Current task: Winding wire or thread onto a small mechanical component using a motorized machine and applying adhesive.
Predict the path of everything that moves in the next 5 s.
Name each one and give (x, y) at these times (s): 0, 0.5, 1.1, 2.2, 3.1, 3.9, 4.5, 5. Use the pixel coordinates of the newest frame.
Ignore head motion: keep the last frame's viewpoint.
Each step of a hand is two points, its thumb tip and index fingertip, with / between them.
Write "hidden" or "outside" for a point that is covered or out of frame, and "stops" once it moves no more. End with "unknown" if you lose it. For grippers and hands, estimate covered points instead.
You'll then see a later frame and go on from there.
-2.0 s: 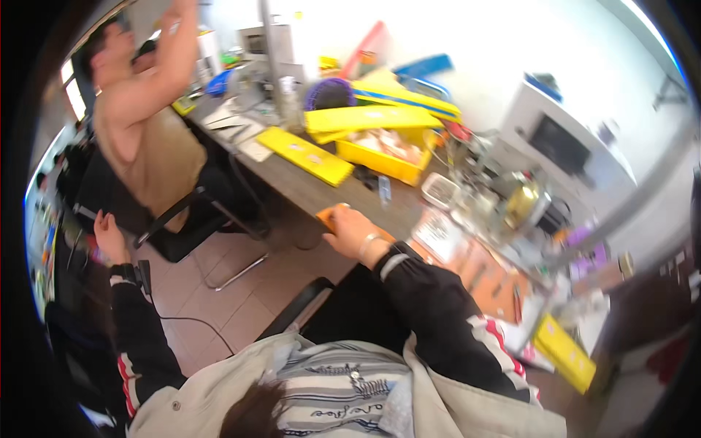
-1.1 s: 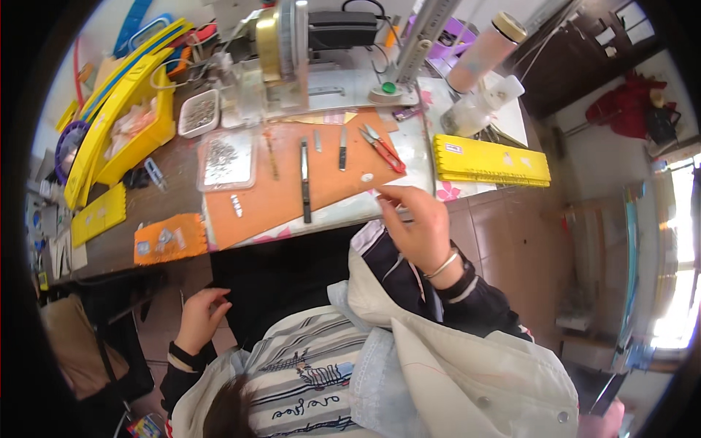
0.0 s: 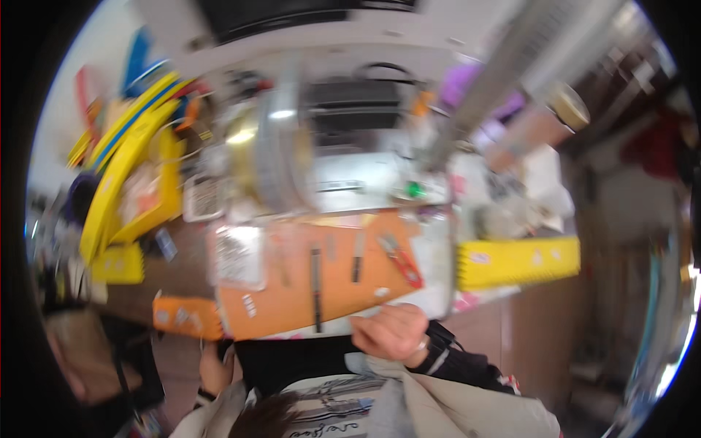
left hand: (230, 354)/(220, 339) (241, 337)/(234, 338) (241, 336)/(233, 334) (238, 357)/(231, 345) (212, 354)/(205, 341) (239, 247)/(238, 235) (232, 246)/(231, 235) (229, 245)/(234, 229)
right hand: (361, 321)/(359, 320) (376, 296)/(385, 288) (375, 291)/(386, 282) (382, 315)/(379, 314) (373, 303)/(368, 293) (368, 314)/(363, 287) (305, 321)/(288, 301) (302, 324)/(289, 307)

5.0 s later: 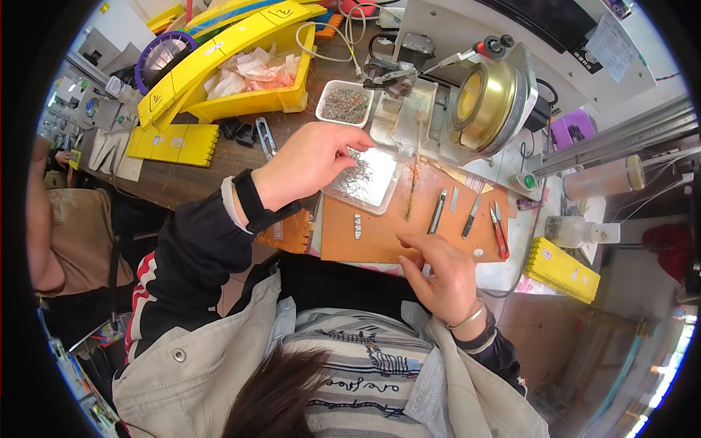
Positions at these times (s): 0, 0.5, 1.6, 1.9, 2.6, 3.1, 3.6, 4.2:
thin clear fishing line: hidden (409, 210) (397, 137) (421, 74) hidden hidden hidden hidden
left hand: (353, 161)/(367, 148) (364, 195)/(366, 178) (381, 26)/(398, 10) (372, 28)/(385, 10) (415, 154)/(443, 140) (427, 206)/(451, 198) (280, 10)/outside (256, 50)/(256, 35)
right hand: (407, 259)/(406, 239) (416, 222)/(412, 204) (412, 172)/(403, 157) (435, 94)/(430, 87) (439, 154)/(423, 146) (441, 200)/(430, 210) (469, 216)/(460, 226) (460, 232)/(453, 241)

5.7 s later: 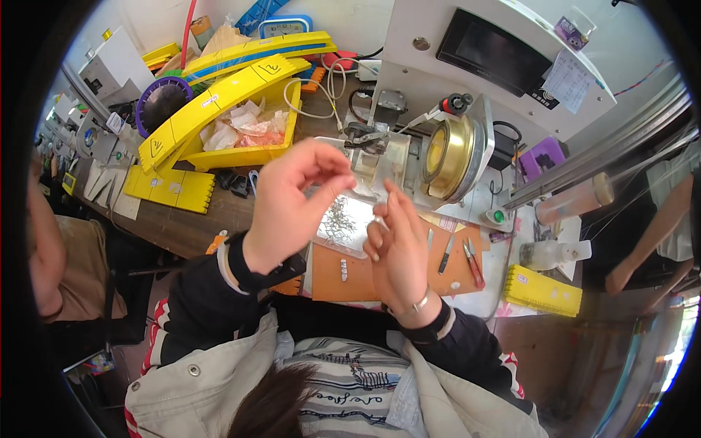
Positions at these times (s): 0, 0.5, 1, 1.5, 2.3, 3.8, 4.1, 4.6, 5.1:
thin clear fishing line: (372, 186) (378, 133) (399, 143) (390, 161) (395, 138) hidden hidden hidden hidden
left hand: (347, 181)/(345, 167) (354, 123)/(357, 112) (380, 127)/(383, 116) (383, 132)/(383, 124) (384, 134)/(389, 125) (375, 196)/(367, 167) (201, 239)/(184, 213) (112, 358)/(108, 357) unknown
right hand: (395, 194)/(386, 182) (394, 150)/(390, 152) (405, 154)/(402, 156) (385, 192)/(384, 192) (395, 143)/(391, 148) (416, 133)/(409, 134) (409, 131)/(407, 120) (411, 118)/(415, 109) (402, 117)/(404, 108)

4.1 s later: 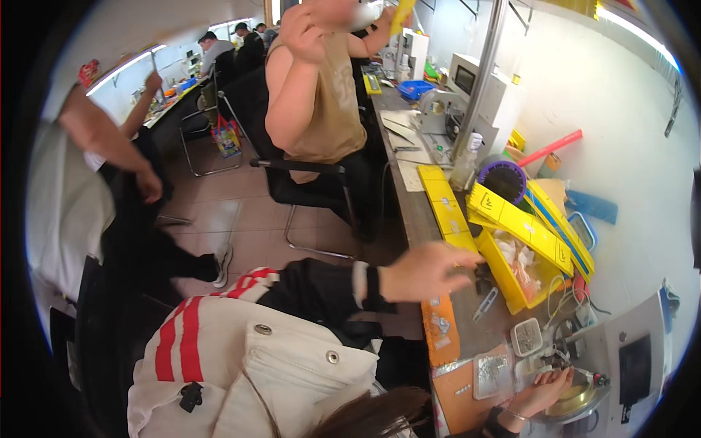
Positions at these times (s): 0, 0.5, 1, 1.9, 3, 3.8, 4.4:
left hand: (464, 284)/(476, 263) (350, 218)/(351, 214) (166, 119)/(162, 114) (129, 141)/(115, 139) (132, 144)/(127, 144) (196, 66)/(194, 64) (497, 401)/(529, 377)
right hand: (566, 370)/(570, 363) (572, 364)/(576, 361) (570, 358)/(574, 355) (561, 361)/(567, 357) (569, 365)/(575, 360) (563, 370)/(573, 364) (535, 437)/(559, 420)

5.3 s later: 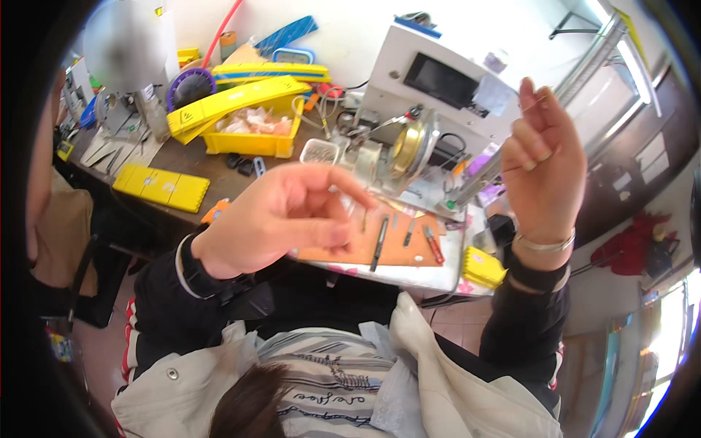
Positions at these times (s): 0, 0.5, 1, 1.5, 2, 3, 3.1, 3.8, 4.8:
thin clear fishing line: (449, 153) (440, 189) (429, 228) (416, 270) hidden hidden hidden (485, 191) (456, 166)
left hand: (351, 233)/(369, 187) (267, 220)/(272, 216) (342, 252)/(358, 228) (408, 272)/(417, 257) (420, 186)/(427, 149) (248, 165)/(249, 160) (247, 164)/(248, 159) (245, 159)/(247, 153) (308, 152)/(313, 146)

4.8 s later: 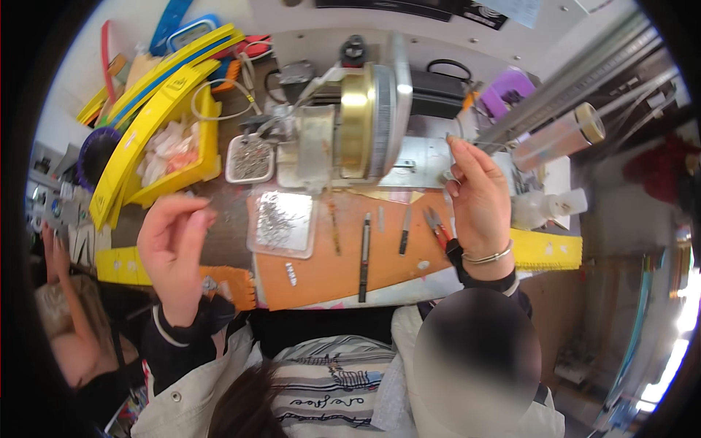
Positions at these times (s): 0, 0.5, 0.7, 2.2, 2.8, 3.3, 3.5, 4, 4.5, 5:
thin clear fishing line: (449, 137) hidden hidden (321, 158) (287, 121) (305, 131) (303, 126) (306, 125) (308, 124) hidden
left hand: (200, 215)/(202, 201) (332, 122)/(350, 64) (332, 122)/(350, 67) (224, 151)/(237, 140) (218, 116)/(231, 100) (289, 126)/(299, 126) (284, 110)/(279, 110) (271, 183)/(280, 151) (290, 119)/(286, 118) (285, 198)/(286, 183)
right hand: (457, 144)/(447, 139) (369, 125)/(357, 123) (363, 127)/(351, 124) (468, 178)/(460, 165) (290, 126)/(295, 115) (307, 120)/(300, 124) (314, 130)/(306, 132) (302, 154)/(296, 160) (314, 121)/(308, 126) (302, 163)/(292, 172)

